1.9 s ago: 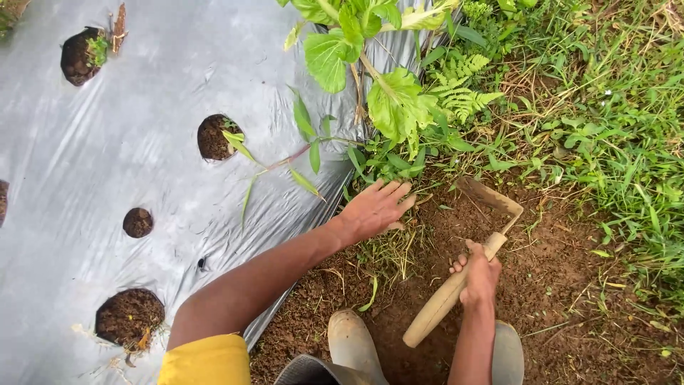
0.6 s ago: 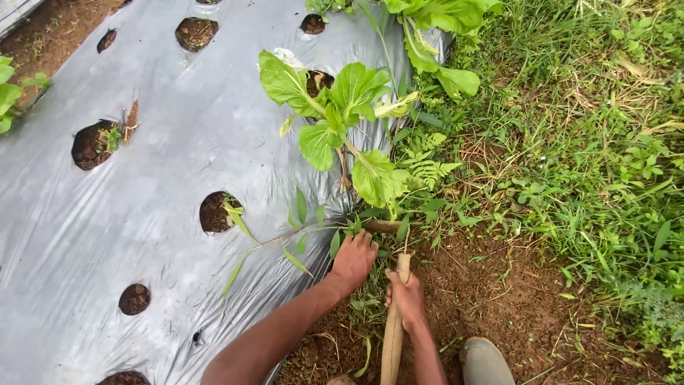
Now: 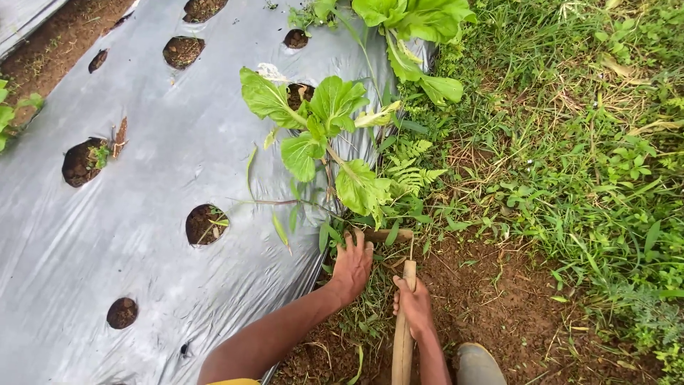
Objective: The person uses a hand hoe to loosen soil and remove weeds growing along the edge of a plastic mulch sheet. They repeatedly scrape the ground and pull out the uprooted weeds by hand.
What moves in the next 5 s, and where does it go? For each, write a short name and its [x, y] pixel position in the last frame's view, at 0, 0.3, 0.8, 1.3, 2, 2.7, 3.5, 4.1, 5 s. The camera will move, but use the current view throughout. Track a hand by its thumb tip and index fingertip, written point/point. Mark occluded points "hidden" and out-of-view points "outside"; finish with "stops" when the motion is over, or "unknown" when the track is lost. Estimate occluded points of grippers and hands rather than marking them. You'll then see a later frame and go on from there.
hand hoe with wooden handle: [409, 278] [412, 268] [419, 264] [390, 270] [417, 270] [399, 289] [399, 281] [409, 290] [405, 287]
bunch of long-stemmed grassy weeds: [310, 207] [286, 241] [302, 294] [344, 291] [363, 291] [339, 313] [344, 300] [351, 306] [353, 307]
left hand: [362, 270]/[373, 241] [357, 273]/[360, 245] [358, 275]/[350, 258] [360, 271]/[356, 266] [360, 283]/[359, 273] [352, 261]/[343, 265] [359, 269]/[354, 269] stops
right hand: [397, 280]/[395, 283] [397, 263]/[394, 268] [403, 264]/[399, 266] [381, 277]/[381, 281] [401, 273]/[403, 278] [388, 295]/[386, 295] [388, 291]/[392, 289] [400, 300]/[401, 303] [395, 299]/[400, 298]

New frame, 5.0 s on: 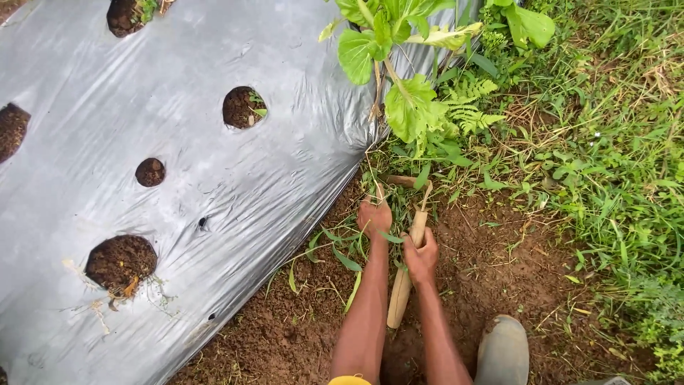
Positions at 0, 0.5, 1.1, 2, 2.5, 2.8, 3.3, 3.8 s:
hand hoe with wooden handle: [418, 228] [420, 224] [435, 221] [428, 227] [440, 223] [418, 223] [418, 223] [429, 228]
left hand: [382, 195]/[368, 199] [383, 206]/[376, 205] [380, 196]/[374, 203] [384, 206]/[382, 215] [380, 210]/[380, 217] [380, 210]/[384, 221] [380, 216]/[380, 221] [385, 225]/[384, 231]
right hand: [404, 236]/[410, 237] [408, 234]/[412, 232] [421, 230]/[426, 230] [418, 239]/[424, 238] [430, 235]/[431, 237] [412, 241]/[416, 235] [410, 241]/[413, 238] [417, 242]/[422, 236]

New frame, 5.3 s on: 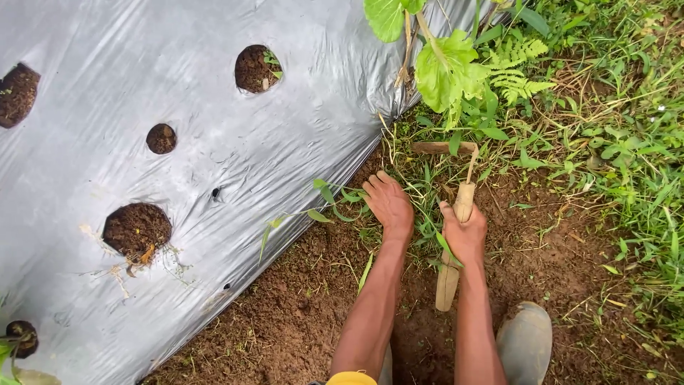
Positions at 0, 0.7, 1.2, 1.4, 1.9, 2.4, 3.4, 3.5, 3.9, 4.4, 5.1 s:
hand hoe with wooden handle: [463, 202] [448, 207] [454, 208] [453, 206] [430, 216] [468, 199] [455, 207] [455, 205] [454, 216] [479, 213] [500, 211]
bunch of long-stemmed grassy weeds: [372, 205] [363, 210] [363, 212] [364, 212] [365, 213] [366, 227] [374, 234] [374, 234] [376, 227] [380, 229] [395, 223]
left hand: [392, 189]/[380, 178] [374, 190]/[375, 178] [375, 192]/[379, 183] [377, 192]/[382, 185] [378, 189]/[388, 188] [380, 204]/[375, 192] [386, 212]/[386, 208] [398, 208]/[388, 204] [397, 197]/[387, 196] [391, 199]/[410, 217] [431, 201]/[416, 201]
right hand: [444, 208]/[449, 217] [435, 217]/[437, 224] [437, 217]/[440, 222] [438, 212]/[438, 217] [418, 228]/[422, 233] [448, 205]/[450, 206] [439, 217]/[442, 219] [438, 214]/[437, 217] [440, 231]/[441, 235] [458, 221]/[459, 223] [478, 221]/[480, 221]

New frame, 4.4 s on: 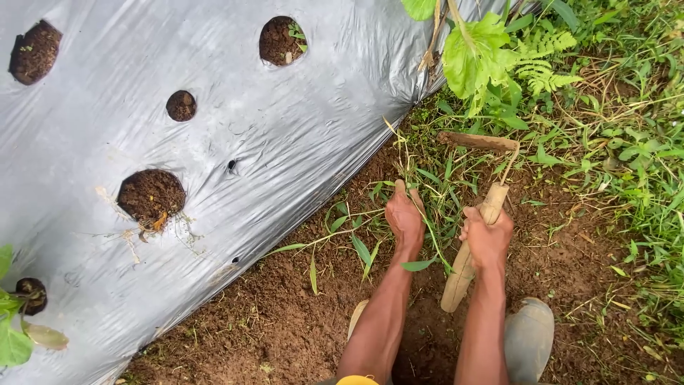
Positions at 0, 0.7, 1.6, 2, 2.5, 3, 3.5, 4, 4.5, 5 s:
hand hoe with wooden handle: [493, 203] [514, 202] [510, 212] [511, 214] [506, 213] [513, 236] [412, 253] [448, 226] [396, 268] [430, 266]
bunch of long-stemmed grassy weeds: [390, 214] [406, 209] [418, 188] [412, 196] [411, 209] [401, 223] [387, 207] [408, 219] [381, 238] [390, 236]
left hand: [403, 185]/[421, 204] [444, 189]/[428, 188] [450, 203]/[440, 179] [451, 190]/[420, 173] [463, 222]/[430, 196] [407, 231]/[420, 200] [377, 196]/[397, 177] [423, 242]/[442, 172] [381, 225]/[424, 215] [380, 218]/[415, 203]
right hand: [471, 210]/[472, 212] [492, 210]/[494, 211] [488, 218]/[491, 223] [490, 219]/[491, 222] [486, 218]/[489, 222] [497, 226]/[497, 232] [402, 246]/[393, 250] [438, 232]/[433, 237] [384, 264]/[378, 271] [417, 259]/[414, 262]

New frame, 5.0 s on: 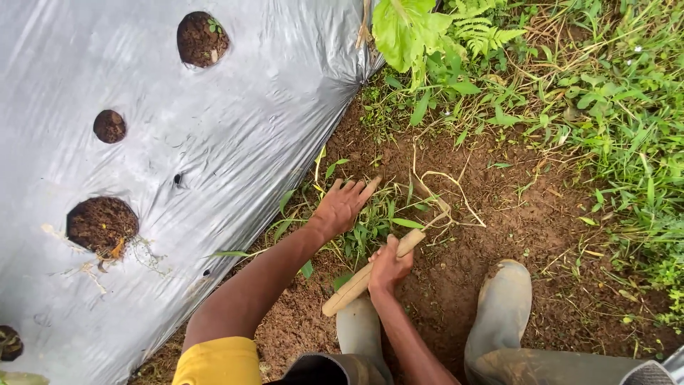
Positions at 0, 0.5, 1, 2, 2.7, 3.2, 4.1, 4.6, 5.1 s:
hand hoe with wooden handle: [405, 244] [469, 222] [467, 216] [456, 209] [409, 225] [463, 186] [444, 191] [486, 188] [458, 188]
bunch of long-stemmed grassy weeds: [358, 222] [371, 207] [377, 195] [369, 197] [393, 184] [390, 182] [371, 189] [384, 189] [376, 196]
left hand: [347, 205]/[381, 184] [363, 192]/[389, 175] [351, 192]/[379, 160] [341, 228]/[358, 219] [376, 196]/[386, 171] [394, 143]/[393, 118] [384, 153]/[373, 154] [370, 173]/[372, 158] [384, 164]/[383, 125]
right hand: [391, 239]/[389, 243] [455, 212]/[452, 220] [451, 206]/[450, 215] [441, 203]/[439, 210] [397, 220]/[395, 224] [446, 194]/[445, 193] [430, 208]/[431, 210] [460, 194]/[462, 198] [442, 190]/[441, 196]

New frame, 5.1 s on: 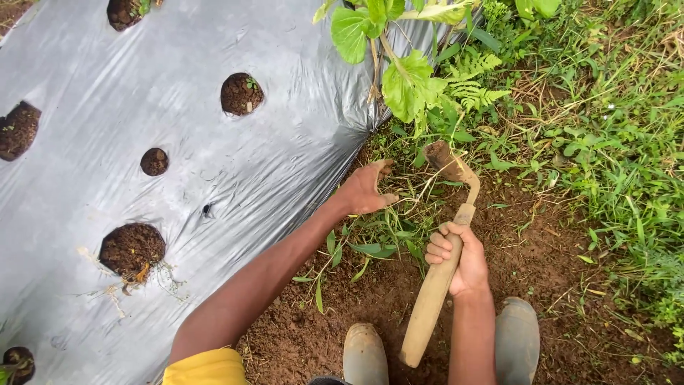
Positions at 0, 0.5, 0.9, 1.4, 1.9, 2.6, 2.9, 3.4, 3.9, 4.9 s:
hand hoe with wooden handle: [461, 224] [469, 225] [475, 219] [415, 223] [424, 228] [432, 225] [436, 223] [488, 228] [541, 212] [481, 217]
left hand: [393, 200]/[392, 166] [363, 212]/[376, 205] [382, 193]/[391, 170] [382, 178]/[377, 178] [374, 183]/[381, 169] [367, 180]/[376, 172] [371, 179]/[371, 177] [396, 229]/[393, 207] [369, 236]/[383, 215] [487, 180]/[519, 161]
right hand: [446, 225]/[446, 231] [443, 222]/[446, 232] [461, 220]/[456, 227] [403, 228]/[402, 235] [410, 235]/[413, 240] [418, 235]/[418, 239] [421, 234]/[422, 235] [470, 228]/[470, 234] [525, 202]/[521, 211] [468, 214]/[462, 217]

